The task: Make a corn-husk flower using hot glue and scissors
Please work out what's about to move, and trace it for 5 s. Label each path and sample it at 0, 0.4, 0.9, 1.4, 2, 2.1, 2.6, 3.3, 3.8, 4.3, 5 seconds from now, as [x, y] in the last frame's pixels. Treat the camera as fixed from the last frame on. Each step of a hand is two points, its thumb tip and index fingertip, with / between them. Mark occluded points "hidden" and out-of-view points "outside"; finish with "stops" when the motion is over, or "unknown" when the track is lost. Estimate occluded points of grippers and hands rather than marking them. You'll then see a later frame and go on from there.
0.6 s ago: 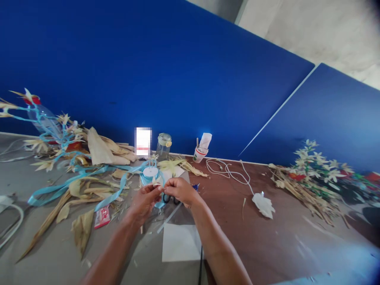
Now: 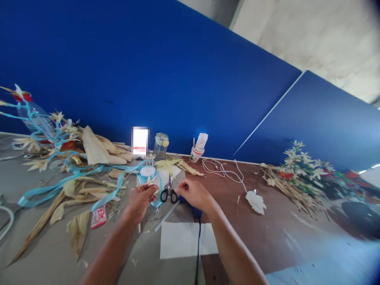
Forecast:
blue hot glue gun: [190, 203] [189, 196] [197, 195] [180, 203] [179, 205] [179, 205] [180, 206] [170, 214] [178, 211] [172, 214] [175, 213]
right hand: [175, 191]/[180, 192] [188, 207]/[192, 196] [191, 204]/[190, 197] [179, 215]/[176, 211] [176, 216]/[176, 214] [176, 216]/[176, 214] [177, 217]/[177, 216] [174, 220]/[173, 218] [176, 218]/[180, 217] [174, 225]/[177, 221] [174, 223]/[180, 222]

